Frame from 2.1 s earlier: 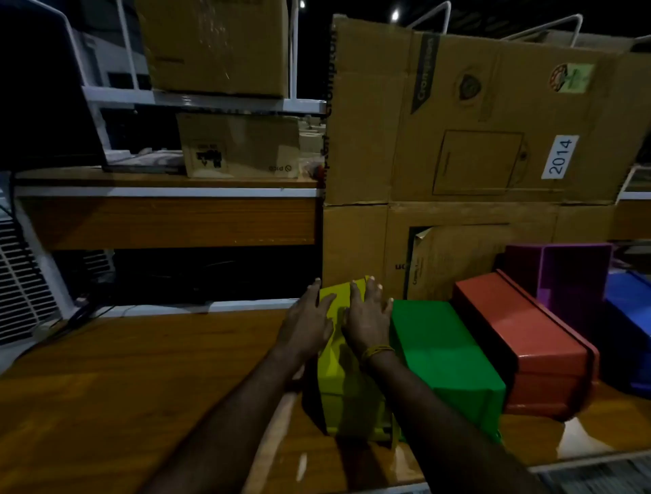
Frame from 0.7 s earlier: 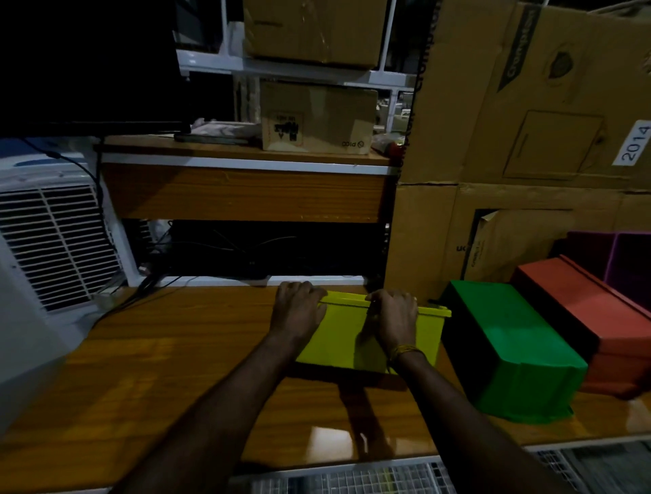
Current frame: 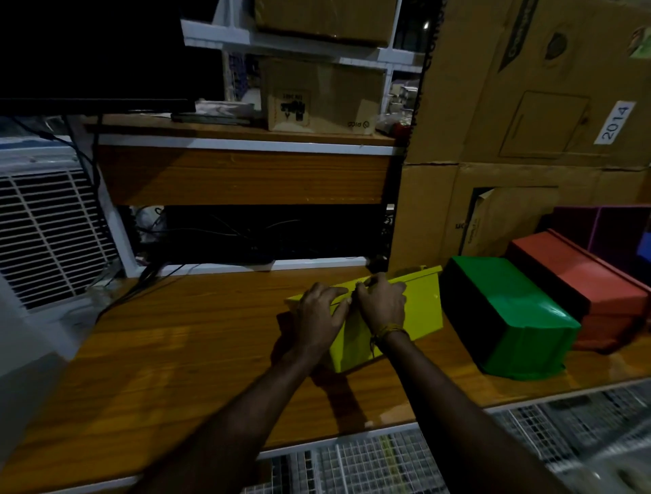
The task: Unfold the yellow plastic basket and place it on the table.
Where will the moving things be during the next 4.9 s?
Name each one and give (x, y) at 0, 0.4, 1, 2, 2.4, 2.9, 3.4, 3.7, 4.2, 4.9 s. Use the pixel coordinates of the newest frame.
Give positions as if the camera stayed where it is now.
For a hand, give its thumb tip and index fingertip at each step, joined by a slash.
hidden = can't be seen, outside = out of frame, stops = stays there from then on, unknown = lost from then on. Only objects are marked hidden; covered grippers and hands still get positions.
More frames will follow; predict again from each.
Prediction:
yellow plastic basket: (374, 318) (354, 313) (344, 298) (319, 308) (303, 298) (288, 300) (294, 300) (295, 298) (310, 312) (302, 307)
left hand: (348, 300)/(343, 292) (321, 315)/(313, 311) (297, 259)/(294, 252) (296, 320)/(292, 315) (322, 336)/(320, 325) (245, 341)/(257, 324) (294, 336)/(293, 312) (331, 337)/(327, 326) (287, 342)/(292, 337) (264, 276)/(266, 270)
right hand: (362, 286)/(370, 286) (380, 303)/(378, 296) (400, 254)/(388, 256) (358, 323)/(355, 307) (343, 322)/(341, 310) (342, 311)/(338, 300) (349, 324)/(341, 309) (353, 324)/(344, 310) (357, 328)/(359, 312) (349, 264)/(344, 265)

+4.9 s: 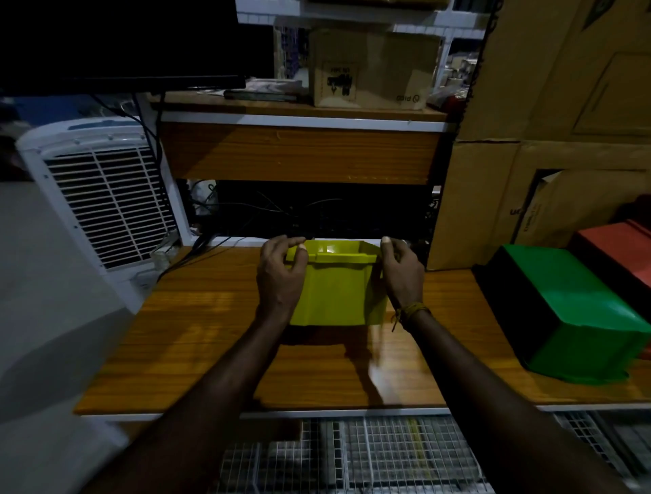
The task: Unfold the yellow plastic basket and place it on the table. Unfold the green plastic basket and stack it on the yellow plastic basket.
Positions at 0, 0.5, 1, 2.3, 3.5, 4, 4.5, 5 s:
yellow plastic basket: (337, 283) (317, 285) (266, 290) (223, 291) stops
green plastic basket: (568, 312) (568, 312) (568, 312) (568, 312) (529, 264) (462, 282) (462, 296) (425, 305)
left hand: (300, 247)/(303, 242) (278, 265)/(277, 251) (209, 289)/(208, 279) (470, 293)/(463, 272) (488, 307)/(471, 278) (433, 317)/(404, 298) (406, 285)/(393, 276) (376, 323)/(360, 301)
right hand: (386, 242)/(381, 243) (358, 259)/(358, 258) (304, 290)/(305, 285) (506, 291)/(511, 283) (542, 315)/(554, 302) (482, 343)/(501, 327) (523, 302)/(510, 294) (475, 337)/(473, 321)

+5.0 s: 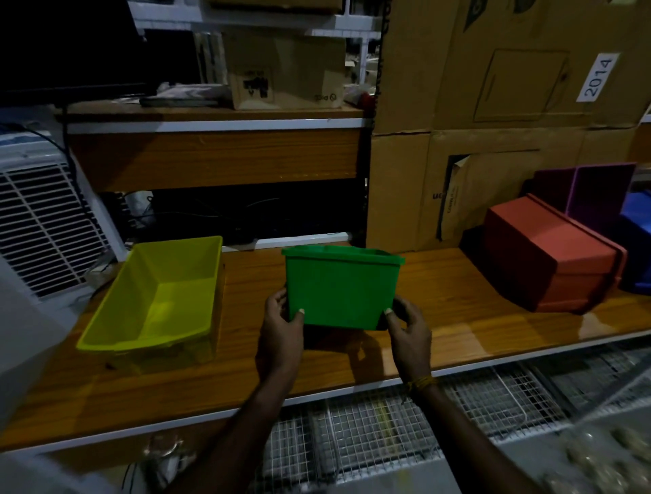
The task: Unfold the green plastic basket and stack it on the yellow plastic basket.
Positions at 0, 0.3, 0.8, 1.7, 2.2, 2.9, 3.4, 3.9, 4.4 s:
green plastic basket: (342, 287) (335, 293) (325, 293) (333, 294) (350, 303) (333, 306) (330, 303) (325, 300) (326, 287)
left hand: (302, 311)/(286, 292) (299, 303)/(286, 310) (326, 327)/(300, 319) (331, 329)/(328, 305) (357, 336)/(351, 345) (294, 300)/(293, 294) (262, 268)/(272, 252) (290, 301)/(281, 287) (311, 302)/(299, 289)
right hand: (390, 311)/(388, 297) (385, 317)/(392, 295) (351, 344)/(350, 327) (374, 313)/(376, 309) (387, 319)/(381, 312) (392, 295)/(387, 292) (395, 256)/(380, 263) (377, 293)/(370, 300) (356, 296)/(358, 289)

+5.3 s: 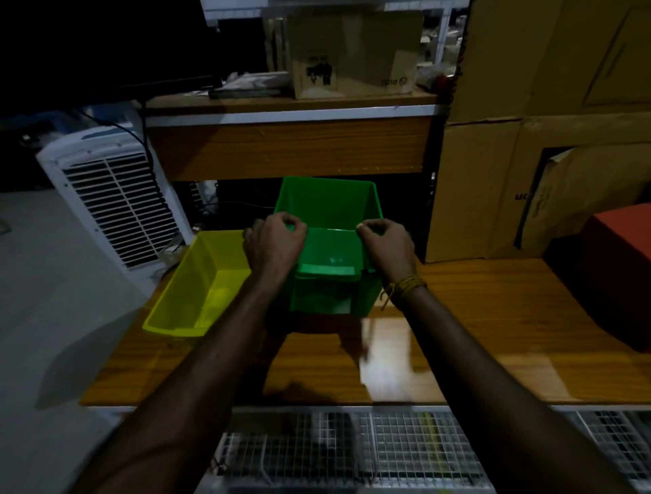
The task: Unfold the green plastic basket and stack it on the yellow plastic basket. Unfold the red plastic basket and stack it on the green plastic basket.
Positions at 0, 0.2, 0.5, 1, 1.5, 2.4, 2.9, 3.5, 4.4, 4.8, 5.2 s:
green plastic basket: (329, 244) (283, 228) (217, 235) (205, 257) (218, 275) stops
red plastic basket: (620, 270) (620, 270) (620, 270) (620, 270) (620, 270) (620, 270) outside outside (574, 259) (504, 273) (466, 301)
left hand: (292, 220)/(290, 219) (234, 202)/(235, 203) (161, 215)/(164, 214) (153, 256)/(158, 254) (172, 282)/(175, 276) (431, 272)/(425, 254) (648, 266)/(643, 245) outside (523, 301)/(534, 298) (497, 307)/(504, 303) (411, 296)/(398, 278)
right hand: (352, 223)/(354, 224) (294, 203)/(298, 206) (226, 213)/(233, 212) (211, 250)/(218, 247) (231, 280)/(236, 274) (457, 277)/(461, 265) outside outside (583, 312)/(585, 305) (508, 312)/(534, 308) (494, 312)/(497, 306)

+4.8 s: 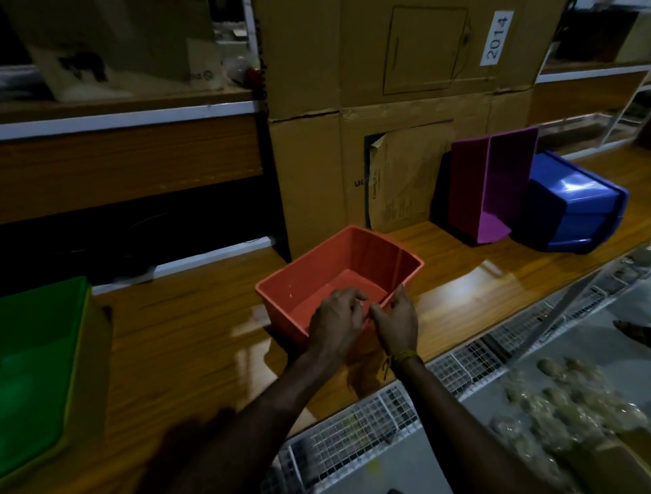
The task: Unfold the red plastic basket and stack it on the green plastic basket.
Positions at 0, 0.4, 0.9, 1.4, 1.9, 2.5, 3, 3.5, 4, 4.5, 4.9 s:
red plastic basket: (339, 285) (308, 325) (355, 350) (450, 385) (368, 376) (276, 363) (218, 344) (227, 331) (243, 319) (272, 310) (287, 302)
left hand: (354, 304)/(360, 297) (274, 319)/(258, 301) (281, 306)/(271, 299) (304, 328)/(296, 310) (290, 363)/(279, 360) (327, 380)/(316, 366) (243, 387)/(248, 366) (235, 369)/(237, 338) (287, 355)/(286, 352) (244, 349)/(249, 336) (238, 313)/(232, 308)
right hand: (367, 302)/(387, 289) (355, 308)/(357, 300) (408, 300)/(393, 302) (449, 292)/(426, 284) (392, 352)/(379, 331) (336, 360)/(325, 343) (290, 345)/(286, 335) (285, 337)/(281, 325) (319, 306)/(316, 299) (331, 298)/(330, 288) (326, 272)/(320, 278)

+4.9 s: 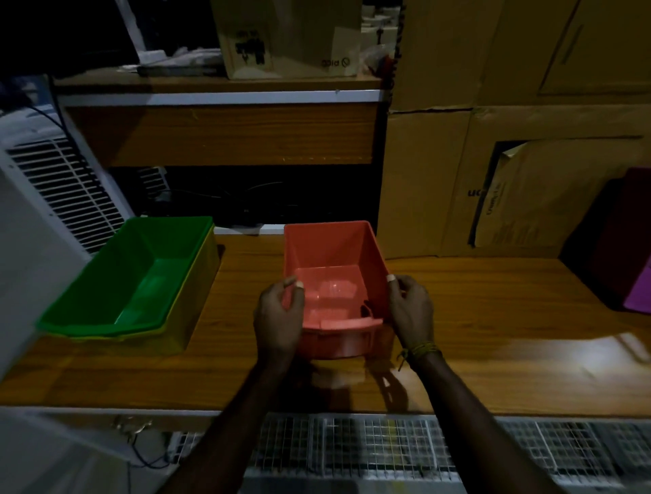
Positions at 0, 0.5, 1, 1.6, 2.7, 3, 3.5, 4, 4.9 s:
red plastic basket: (334, 287) (342, 290) (328, 288) (304, 282) (80, 222) (62, 240) (76, 257) (102, 270) (104, 274)
left hand: (298, 282)/(296, 277) (274, 242)/(280, 240) (287, 296)/(278, 286) (283, 282)/(280, 272) (37, 196)/(47, 194) (19, 220)/(30, 217) (41, 250)/(49, 246) (69, 280)/(75, 271) (266, 289)/(267, 267)
right hand: (393, 274)/(387, 278) (409, 233)/(389, 248) (376, 282)/(367, 300) (342, 279)/(348, 278) (101, 196)/(116, 199) (86, 218)/(101, 218) (102, 247)/(120, 248) (131, 280)/(144, 275) (294, 300)/(312, 283)

